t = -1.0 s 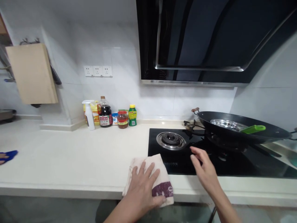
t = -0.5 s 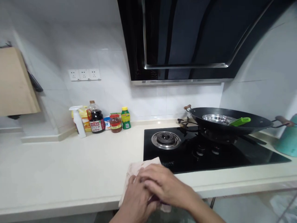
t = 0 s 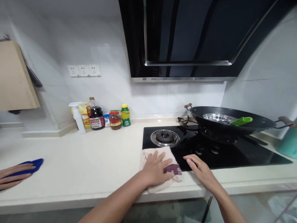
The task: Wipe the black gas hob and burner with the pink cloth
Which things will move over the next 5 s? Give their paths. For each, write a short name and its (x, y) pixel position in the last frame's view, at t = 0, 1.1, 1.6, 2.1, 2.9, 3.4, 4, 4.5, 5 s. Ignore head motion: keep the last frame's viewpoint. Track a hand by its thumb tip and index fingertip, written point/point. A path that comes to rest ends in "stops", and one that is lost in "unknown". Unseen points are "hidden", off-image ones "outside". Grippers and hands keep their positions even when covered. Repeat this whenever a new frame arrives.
pink cloth with purple stripe: (161, 168) (144, 143) (140, 132) (128, 135) (111, 159) (119, 141) (136, 140) (130, 176) (143, 184)
left hand: (175, 175)/(173, 161) (152, 143)/(149, 138) (144, 132)/(143, 128) (134, 133)/(132, 129) (120, 159)/(119, 150) (127, 138)/(125, 135) (145, 138)/(142, 133) (144, 172)/(142, 160) (159, 204)/(161, 179)
right hand: (188, 161)/(183, 161) (183, 177)/(181, 167) unknown

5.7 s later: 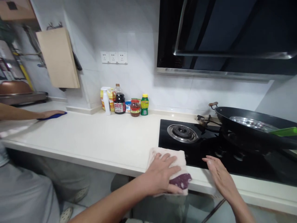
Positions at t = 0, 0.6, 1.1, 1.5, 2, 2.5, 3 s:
pink cloth with purple stripe: (169, 170) (101, 157) (131, 165) (177, 173) (169, 172) (170, 170) (270, 191)
left hand: (184, 197)/(182, 168) (92, 168)/(103, 151) (130, 178)/(135, 160) (184, 182)/(185, 170) (142, 154)/(144, 149) (138, 150)/(136, 147) (138, 151)/(136, 148)
right hand: (208, 164)/(202, 161) (202, 167)/(199, 164) (202, 165)/(199, 162) (189, 178)/(185, 167) (157, 189)/(158, 161) (165, 182)/(163, 166) (275, 208)/(267, 181)

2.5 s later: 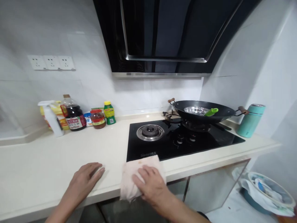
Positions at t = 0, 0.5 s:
pink cloth with purple stripe: (142, 177) (215, 158)
right hand: (138, 192)/(133, 176) (219, 169)/(212, 152)

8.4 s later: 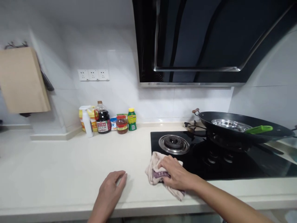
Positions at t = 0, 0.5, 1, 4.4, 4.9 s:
pink cloth with purple stripe: (163, 175) (156, 186) (157, 172) (133, 162) (137, 138)
left hand: (125, 175)/(125, 175) (125, 177)/(126, 175) (124, 176)/(126, 175) (146, 159)/(150, 153) (145, 136)/(143, 132)
right hand: (167, 180)/(159, 171) (160, 187)/(155, 177) (184, 162)/(180, 159) (191, 184)/(187, 174) unknown

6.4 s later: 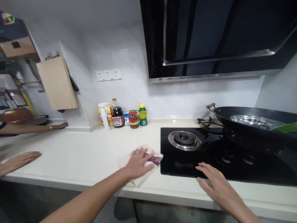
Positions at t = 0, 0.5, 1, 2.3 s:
pink cloth with purple stripe: (140, 165) (132, 145) (105, 149) (80, 179)
left hand: (154, 165)/(154, 153) (142, 142)/(139, 136) (119, 142)/(113, 138) (79, 193)/(90, 169)

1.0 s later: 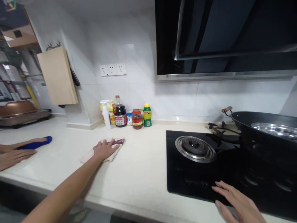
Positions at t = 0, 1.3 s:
pink cloth with purple stripe: (104, 151) (72, 185)
left hand: (120, 144)/(114, 139) (71, 202)/(86, 174)

